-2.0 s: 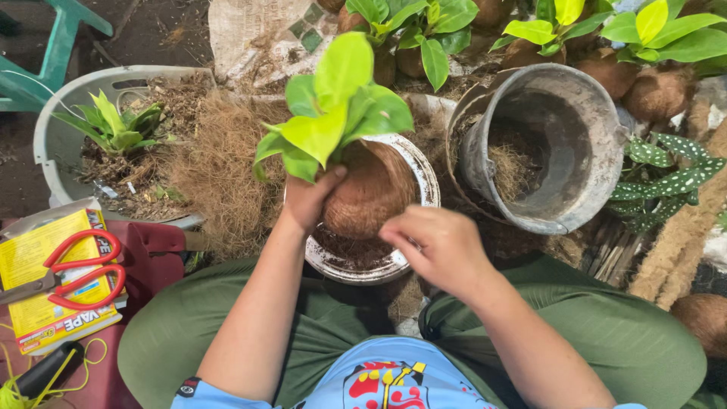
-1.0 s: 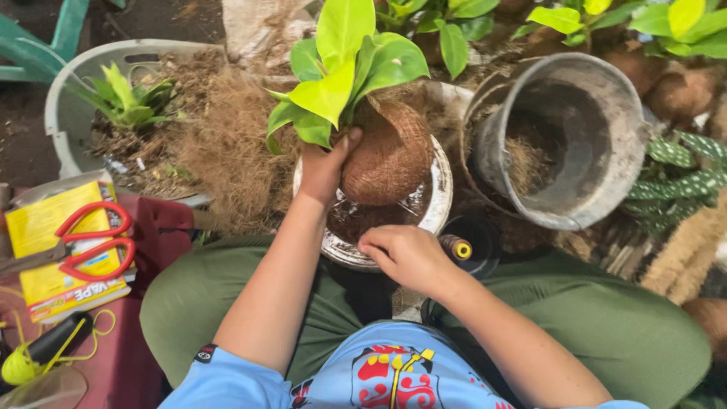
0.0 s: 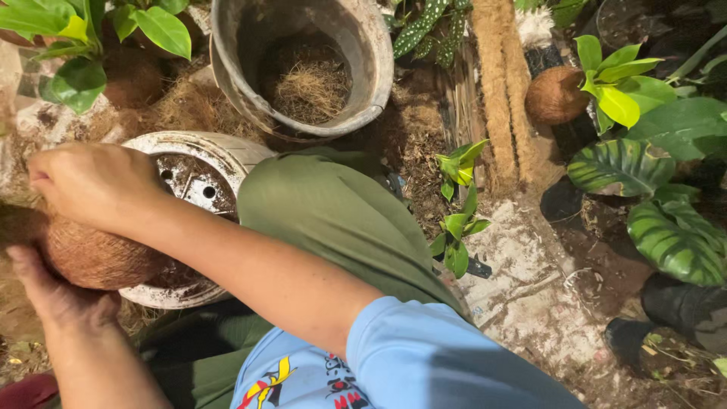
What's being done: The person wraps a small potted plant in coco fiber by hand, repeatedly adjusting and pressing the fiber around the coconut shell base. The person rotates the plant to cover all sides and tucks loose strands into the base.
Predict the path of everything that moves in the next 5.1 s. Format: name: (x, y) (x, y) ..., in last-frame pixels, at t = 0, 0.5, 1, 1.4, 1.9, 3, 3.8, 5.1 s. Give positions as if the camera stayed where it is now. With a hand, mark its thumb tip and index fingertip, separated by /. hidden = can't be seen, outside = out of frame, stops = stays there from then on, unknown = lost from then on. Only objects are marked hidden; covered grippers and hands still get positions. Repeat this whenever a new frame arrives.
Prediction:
coco fiber ball with lime-green leafy plant: (100, 241) (133, 215) (109, 229) (169, 242) (145, 234) (138, 226) (148, 227) (152, 210)
left hand: (9, 246)/(58, 205) (67, 203)/(95, 173) (31, 220)/(66, 183) (81, 237)/(116, 215) (52, 231)/(107, 207) (56, 222)/(94, 180) (112, 211)/(91, 168) (79, 207)/(85, 170)
right hand: (38, 182)/(47, 187) (89, 143)/(94, 148) (52, 153)/(53, 151) (145, 171)/(145, 174) (185, 190)/(175, 183) (179, 157)/(173, 149) (139, 149)/(133, 136) (170, 146)/(159, 138)

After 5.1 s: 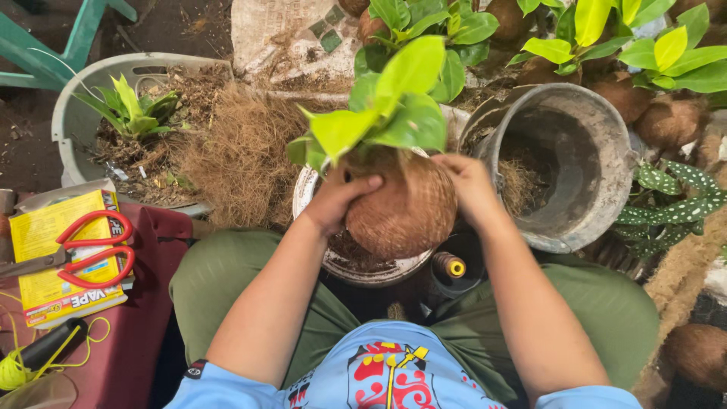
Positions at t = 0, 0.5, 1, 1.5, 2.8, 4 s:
coco fiber ball with lime-green leafy plant: (400, 207) (382, 175) (397, 223) (378, 165) (386, 203) (389, 207)
left hand: (375, 181)/(368, 149) (368, 158)/(353, 124) (380, 196)/(382, 156) (354, 145)/(337, 121) (381, 176)/(366, 142) (376, 173)/(374, 162)
right hand: (430, 168)/(423, 157) (401, 233)/(393, 229) (429, 169)/(427, 156) (382, 240)/(377, 237) (428, 192)/(421, 187) (435, 179)/(432, 171)

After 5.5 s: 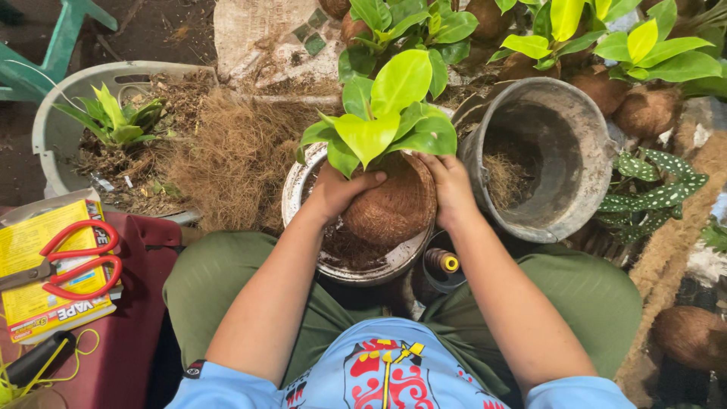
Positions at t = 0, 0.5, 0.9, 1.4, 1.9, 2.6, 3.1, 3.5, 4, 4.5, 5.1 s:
coco fiber ball with lime-green leafy plant: (389, 202) (396, 190) (387, 192) (395, 184) (413, 170) (421, 164) stops
left hand: (381, 179)/(370, 140) (319, 137)/(345, 125) (332, 157)/(375, 156) (339, 146)/(378, 141) (347, 153)/(376, 134) (362, 161)/(361, 160) (361, 163)/(355, 162) (363, 165)/(361, 158) (361, 168)/(364, 163) (370, 168)/(367, 167) (363, 157)/(361, 153)
right hand: (422, 150)/(417, 146) (439, 151)/(412, 146) (437, 154)/(420, 141) (457, 130)/(429, 121) (466, 131)/(433, 125) (472, 130)/(437, 123) (472, 130)/(438, 125) stops

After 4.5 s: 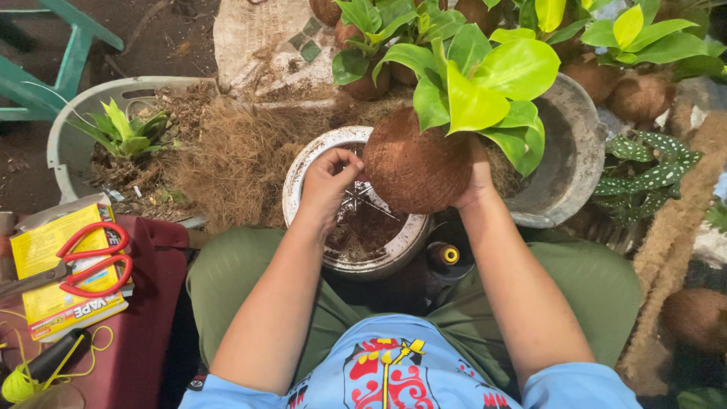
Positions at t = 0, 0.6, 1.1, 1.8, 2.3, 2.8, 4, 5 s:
coco fiber ball with lime-green leafy plant: (417, 161) (415, 162) (388, 175) (393, 169) (398, 168) (391, 167) (373, 176) (360, 171)
left hand: (361, 163)/(358, 163) (354, 153)/(352, 150) (330, 138)/(368, 129) (351, 155)/(362, 131) (379, 177)/(362, 140) (380, 189)/(351, 140) (337, 173)/(333, 153) (339, 181)/(324, 145)
right hand: (464, 123)/(434, 119) (463, 122)/(432, 118) (439, 126)/(416, 118) (442, 124)/(423, 111) (407, 188)/(410, 141) (396, 204)/(399, 149) (411, 188)/(425, 131) (407, 189)/(409, 161)

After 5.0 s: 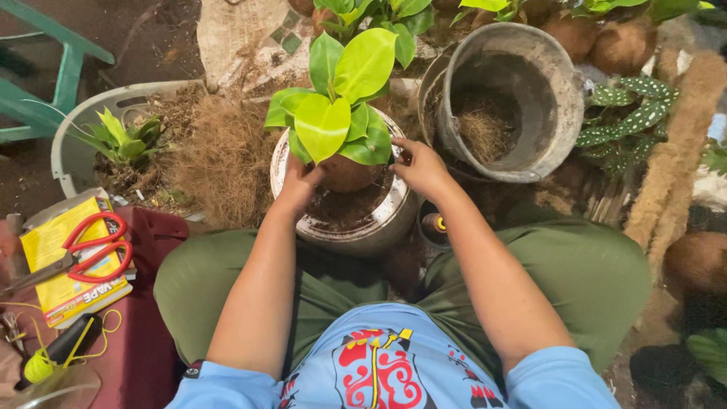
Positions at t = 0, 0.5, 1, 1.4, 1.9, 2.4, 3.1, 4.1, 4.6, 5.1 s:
coco fiber ball with lime-green leafy plant: (345, 155) (338, 156) (336, 160) (339, 164) (336, 187) (342, 208) (323, 145) (333, 151) (349, 186) (339, 144)
left hand: (325, 166)/(308, 132) (325, 158)/(294, 134) (323, 161)/(305, 125) (333, 158)/(318, 124) (294, 171)/(311, 136) (295, 182)/(318, 153) (289, 138)/(265, 118) (297, 140)/(282, 123) (337, 168)/(323, 141) (298, 130)/(308, 121)
right hand: (394, 168)/(394, 141) (384, 173)/(379, 135) (380, 176)/(374, 136) (382, 174)/(373, 133) (388, 148)/(369, 148) (389, 135)/(387, 138) (349, 197)/(355, 199) (368, 197)/(374, 196) (373, 159)/(366, 152) (365, 200)/(366, 199)

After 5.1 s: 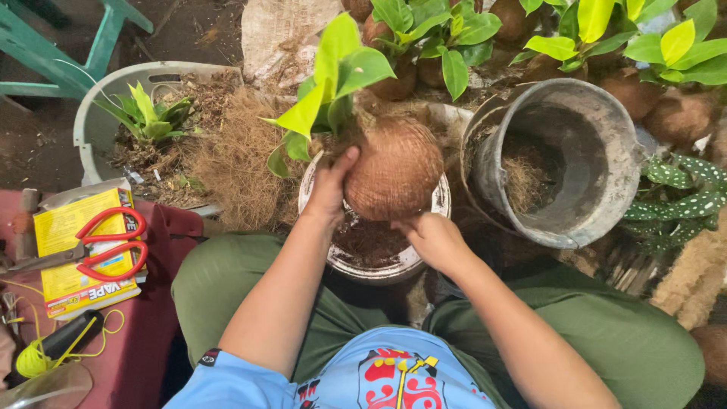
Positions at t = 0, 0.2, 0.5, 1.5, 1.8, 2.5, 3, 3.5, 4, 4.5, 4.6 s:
coco fiber ball with lime-green leafy plant: (392, 169) (380, 164) (393, 207) (391, 177) (398, 223) (380, 167) (393, 225) (390, 171) (395, 204) (400, 189) (394, 179)
left hand: (357, 150)/(363, 139) (357, 152)/(340, 127) (387, 187)/(374, 154) (373, 163)/(359, 132) (391, 203)/(382, 163) (359, 149)/(339, 125) (389, 206)/(385, 168) (362, 158)/(345, 134) (389, 177)/(370, 149) (364, 165)/(366, 147) (361, 159)/(356, 140)
right hand: (405, 227)/(404, 226) (392, 241)/(388, 239) (428, 188)/(428, 177) (399, 230)/(397, 227) (442, 174)/(442, 161) (386, 259)/(382, 254) (438, 177)/(435, 171) (388, 225)/(384, 218) (433, 182)/(427, 177) (404, 228)/(400, 213) (406, 231)/(398, 222)

